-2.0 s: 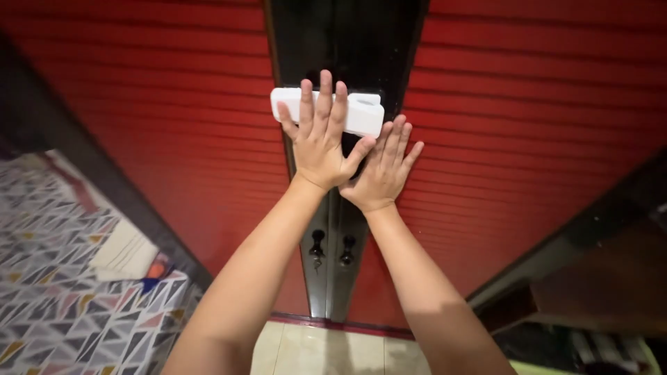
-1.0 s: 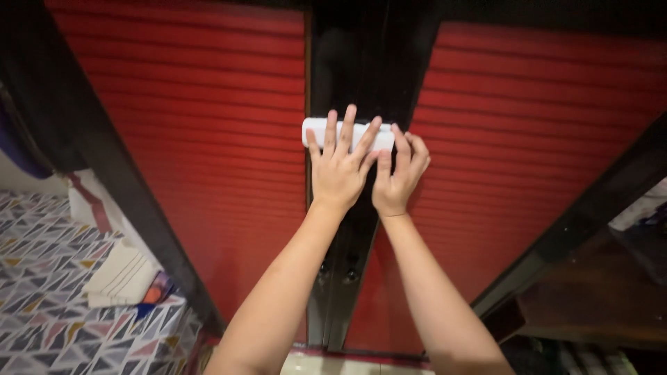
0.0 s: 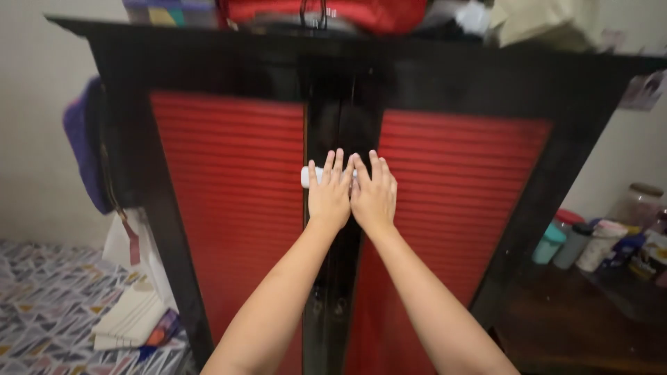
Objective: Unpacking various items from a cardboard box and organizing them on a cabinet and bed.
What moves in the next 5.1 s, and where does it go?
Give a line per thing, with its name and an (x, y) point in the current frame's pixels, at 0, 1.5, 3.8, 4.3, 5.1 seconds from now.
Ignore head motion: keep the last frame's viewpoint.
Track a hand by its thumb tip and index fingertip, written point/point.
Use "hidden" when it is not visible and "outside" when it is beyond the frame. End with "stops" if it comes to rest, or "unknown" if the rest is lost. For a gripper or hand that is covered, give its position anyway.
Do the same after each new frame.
left hand: (351, 185)/(352, 155) (117, 117)/(102, 61) unknown
right hand: (355, 181)/(358, 155) (127, 106)/(91, 49) unknown

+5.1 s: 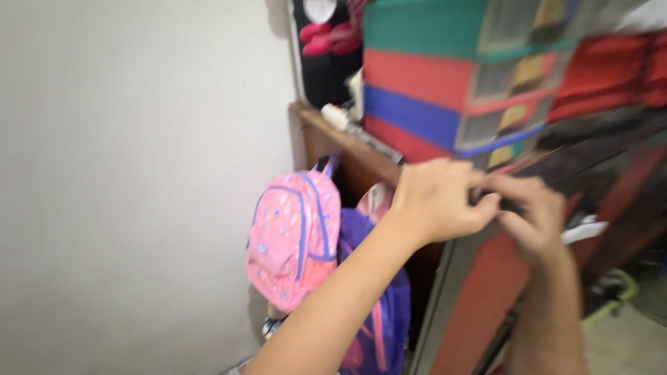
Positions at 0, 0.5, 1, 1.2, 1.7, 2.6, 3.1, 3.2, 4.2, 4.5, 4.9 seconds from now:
green Starbucks box: hidden outside outside outside outside outside outside outside (481, 82) (467, 98) (474, 96)
left hand: (492, 200)/(479, 194) (471, 181)/(456, 193) (467, 176)/(457, 176) (464, 169)/(457, 166) (374, 50)/(376, 5) (348, 7)/outside (289, 4)/outside (279, 17)/outside (353, 147)/(334, 110) (350, 133)/(320, 105) (329, 124)/(328, 117)
right hand: (488, 212)/(480, 182) (471, 191)/(479, 134) (467, 188)/(476, 131) (464, 180)/(468, 123) (407, 27)/outside (409, 19)/outside (382, 22)/outside (359, 27)/outside (434, 125)/(442, 86) (418, 141)/(431, 110) (419, 138)/(436, 110)

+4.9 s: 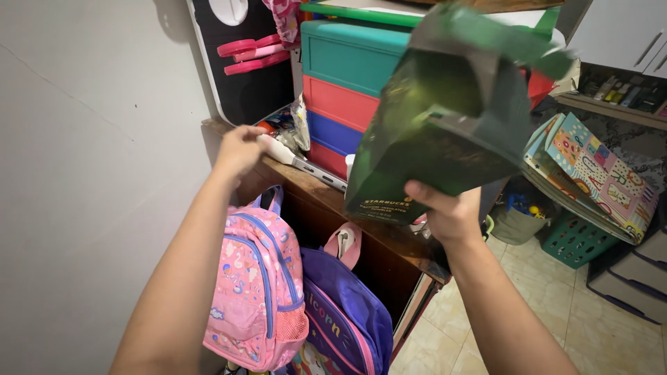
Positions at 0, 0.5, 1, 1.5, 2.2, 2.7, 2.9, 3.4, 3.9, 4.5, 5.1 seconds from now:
green Starbucks box: (438, 130) (420, 143) (429, 124) (441, 126) (424, 136) (415, 138) (407, 143) (405, 140) (461, 133) (460, 134) (452, 134)
white-tipped metal tongs: (303, 165) (303, 165) (303, 165) (303, 165) (303, 165) (303, 165) (296, 158) (287, 152) (301, 132) (279, 122) (305, 119)
small orange toy: (265, 127) (266, 126) (258, 127) (248, 129) (328, 178) hidden hidden hidden hidden hidden hidden
left hand: (267, 141)/(262, 131) (268, 128)/(266, 116) (273, 135)/(264, 122) (240, 112)/(237, 109) (346, 147)/(346, 142) (332, 182)/(339, 177) (346, 180)/(343, 177) (346, 177)/(346, 171) (284, 149)/(307, 130) (282, 138)/(301, 132) (297, 140)/(285, 124)
right hand: (408, 190)/(419, 157) (398, 188)/(407, 162) (398, 173)/(407, 151) (408, 173)/(418, 152) (404, 183)/(415, 152) (403, 179)/(418, 144) (394, 182)/(418, 139) (402, 179)/(420, 138) (459, 180)/(457, 151) (457, 174)/(461, 142) (446, 174)/(447, 147)

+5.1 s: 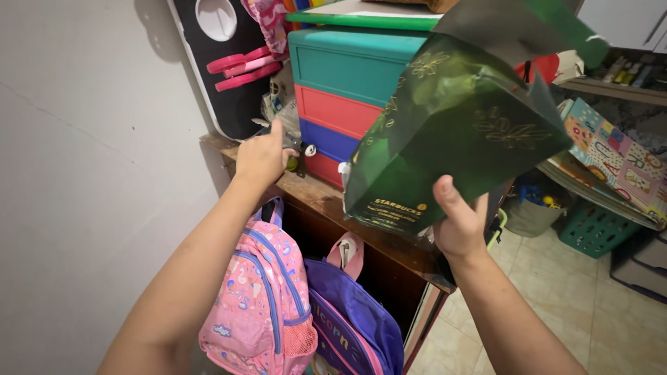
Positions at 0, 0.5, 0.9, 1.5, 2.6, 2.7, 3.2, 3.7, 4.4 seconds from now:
green Starbucks box: (448, 135) (454, 137) (410, 167) (368, 188) (380, 184) (383, 181) (392, 173) (376, 105) (397, 59)
white-tipped metal tongs: (289, 139) (278, 154) (278, 154) (278, 154) (278, 154) (278, 154) (278, 154) hidden hidden
small yellow-green toy: (292, 164) (293, 162) hidden hidden hidden (306, 162) (306, 169) hidden hidden
left hand: (294, 151)/(280, 136) (298, 172)/(274, 155) (291, 165)/(273, 155) (280, 157)/(276, 157) (294, 155)/(292, 151) (300, 165)/(295, 157) (307, 170)/(317, 166) (358, 178)/(352, 109) (383, 142)/(358, 76)
right hand: (442, 179)/(443, 151) (445, 198)/(439, 165) (388, 227)/(399, 177) (370, 233)/(405, 150) (376, 220)/(406, 152) (377, 218)/(407, 149) (383, 208)/(414, 150) (387, 141)/(396, 82) outside

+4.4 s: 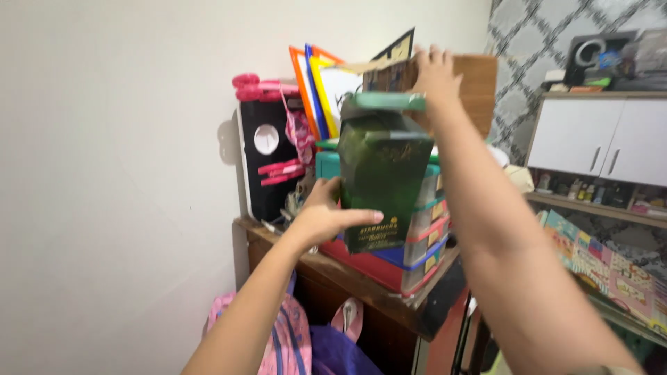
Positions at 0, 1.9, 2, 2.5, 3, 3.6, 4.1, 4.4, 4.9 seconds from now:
green Starbucks box: (382, 177) (606, 209) (657, 231) outside outside outside outside outside outside
brown cardboard box: (443, 94) outside outside outside outside hidden outside outside outside
small orange toy: hidden (569, 298) (613, 323) outside outside outside hidden hidden hidden
small yellow-green toy: hidden (562, 242) (603, 260) hidden hidden hidden hidden hidden hidden
left hand: (376, 219)/(361, 184) (645, 254)/(600, 217) outside/(651, 246) outside outside outside outside outside outside
right hand: (399, 97)/(417, 48) outside outside outside outside unknown

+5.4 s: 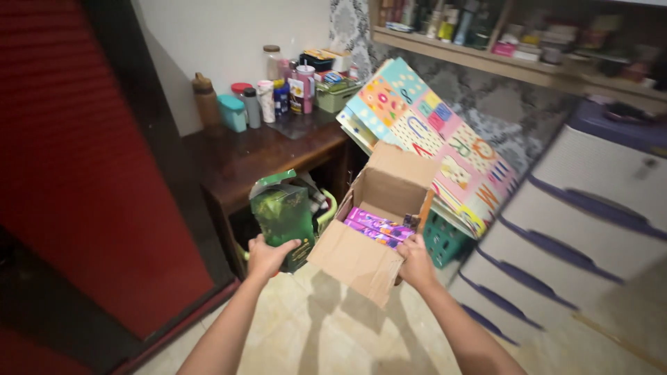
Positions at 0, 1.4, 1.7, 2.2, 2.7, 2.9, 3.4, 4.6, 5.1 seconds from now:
green Starbucks box: (283, 221) (238, 103) (232, 114) (239, 112) (233, 110) (233, 111) (234, 116) (255, 133) (269, 109)
brown cardboard box: (379, 221) (272, 106) stops
purple K-pop boxes: (378, 228) (271, 126) (264, 131) (272, 137) (265, 129) (266, 123) (263, 110) (286, 92) (290, 87)
left hand: (298, 243)/(271, 237) (249, 109)/(239, 116) (243, 115)/(234, 124) (252, 116)/(237, 127) (245, 111)/(235, 124) (244, 113)/(234, 125) (246, 115)/(233, 125) (277, 149)/(245, 145) (281, 84)/(271, 88)
right hand: (394, 257)/(400, 254) (283, 133)/(282, 131) (275, 131)/(266, 129) (258, 151)/(247, 141) (262, 133)/(249, 118) (265, 130)/(250, 112) (267, 107)/(264, 96) (291, 91)/(286, 87) (299, 86)/(290, 86)

